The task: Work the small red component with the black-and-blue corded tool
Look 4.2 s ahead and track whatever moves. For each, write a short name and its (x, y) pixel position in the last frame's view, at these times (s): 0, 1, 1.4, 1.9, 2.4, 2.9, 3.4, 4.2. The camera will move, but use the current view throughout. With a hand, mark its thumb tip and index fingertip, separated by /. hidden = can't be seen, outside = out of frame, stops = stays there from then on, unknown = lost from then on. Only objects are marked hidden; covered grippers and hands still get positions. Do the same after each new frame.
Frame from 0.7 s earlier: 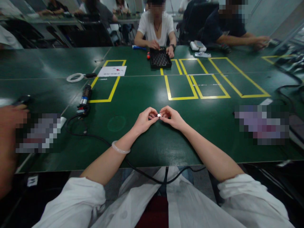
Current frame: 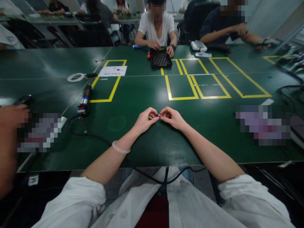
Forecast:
black-and-blue corded electric screwdriver: (85, 98) (85, 99) (90, 99) (137, 101) (157, 105) (157, 105) (157, 104) (156, 102)
left hand: (159, 118)/(157, 115) (90, 114)/(83, 109) (100, 113)/(89, 106) (141, 117)/(137, 107) (156, 121)/(155, 110) (156, 121)/(154, 109) (158, 119)/(154, 109) (158, 116)/(153, 112)

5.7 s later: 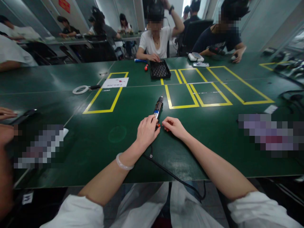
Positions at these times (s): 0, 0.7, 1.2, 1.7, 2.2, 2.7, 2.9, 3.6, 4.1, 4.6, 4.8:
black-and-blue corded electric screwdriver: (157, 112) (157, 113) (152, 112) (150, 111) (149, 110) (115, 105) (102, 104) (99, 103) (98, 105) stops
small red component: (159, 125) (158, 125) (148, 122) (145, 120) hidden hidden hidden hidden (159, 119) (160, 126) (160, 125)
left hand: (158, 127)/(157, 124) (159, 127)/(156, 123) (149, 125)/(146, 122) (145, 122)/(144, 116) (143, 121)/(144, 111) (113, 116)/(111, 109) (101, 114)/(98, 107) (94, 110)/(91, 112) (160, 119)/(163, 116) (159, 123)/(160, 124) (161, 126)/(160, 125)

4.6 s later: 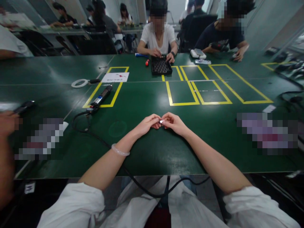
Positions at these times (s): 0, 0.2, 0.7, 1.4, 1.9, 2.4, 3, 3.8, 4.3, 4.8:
black-and-blue corded electric screwdriver: (99, 99) (99, 99) (99, 99) (99, 99) (99, 99) (99, 99) (99, 99) (110, 100) (148, 109) (160, 112)
left hand: (160, 119)/(161, 120) (162, 122)/(161, 121) (162, 123)/(160, 120) (161, 123)/(159, 119) (160, 124)/(159, 120) (161, 123)/(160, 119) (131, 106)/(130, 100) (115, 113)/(110, 106) (150, 124)/(148, 113) (157, 128)/(157, 115)

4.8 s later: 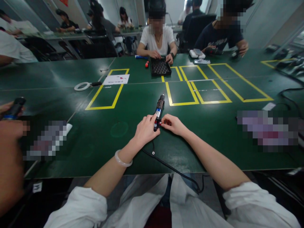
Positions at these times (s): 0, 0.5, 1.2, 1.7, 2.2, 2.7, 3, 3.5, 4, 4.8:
black-and-blue corded electric screwdriver: (159, 112) (159, 112) (159, 109) (131, 105) (96, 101) (92, 99) (92, 97) (92, 101) stops
small red component: (160, 123) (159, 124) (159, 121) (124, 117) (111, 112) (98, 106) (90, 103) (122, 111) (161, 121) (161, 121)
left hand: (157, 128)/(157, 115) (159, 128)/(157, 115) (158, 124)/(156, 111) (131, 115)/(125, 107) (100, 109)/(91, 103) (92, 108)/(85, 108) (93, 104)/(88, 106) (165, 122)/(168, 115) (162, 120)/(163, 121) (163, 121)/(161, 125)

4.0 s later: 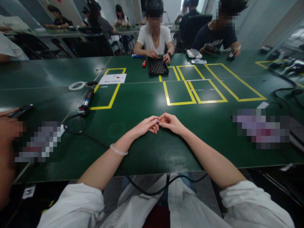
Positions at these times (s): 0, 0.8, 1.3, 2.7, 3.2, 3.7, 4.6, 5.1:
black-and-blue corded electric screwdriver: (86, 101) (86, 101) (86, 101) (86, 101) (86, 101) (97, 103) (117, 106) (154, 111)
left hand: (159, 120)/(161, 121) (161, 121)/(159, 125) (160, 121)/(157, 126) (159, 120)/(156, 126) (106, 105)/(98, 98) unknown

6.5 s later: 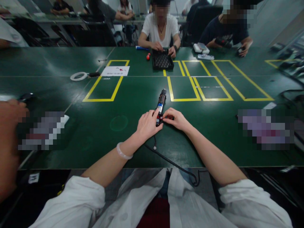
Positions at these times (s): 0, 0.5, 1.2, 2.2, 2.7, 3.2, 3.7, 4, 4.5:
black-and-blue corded electric screwdriver: (161, 106) (162, 104) (115, 97) (93, 94) stops
small red component: (161, 118) (161, 117) (113, 107) (128, 100) (161, 117) stops
left hand: (161, 123)/(160, 110) (163, 120)/(160, 107) (119, 107)/(112, 98) (126, 95)/(127, 95) (162, 116)/(164, 113) (161, 115)/(160, 118) (163, 121)/(160, 117) (162, 121)/(160, 117) (159, 118)/(160, 117)

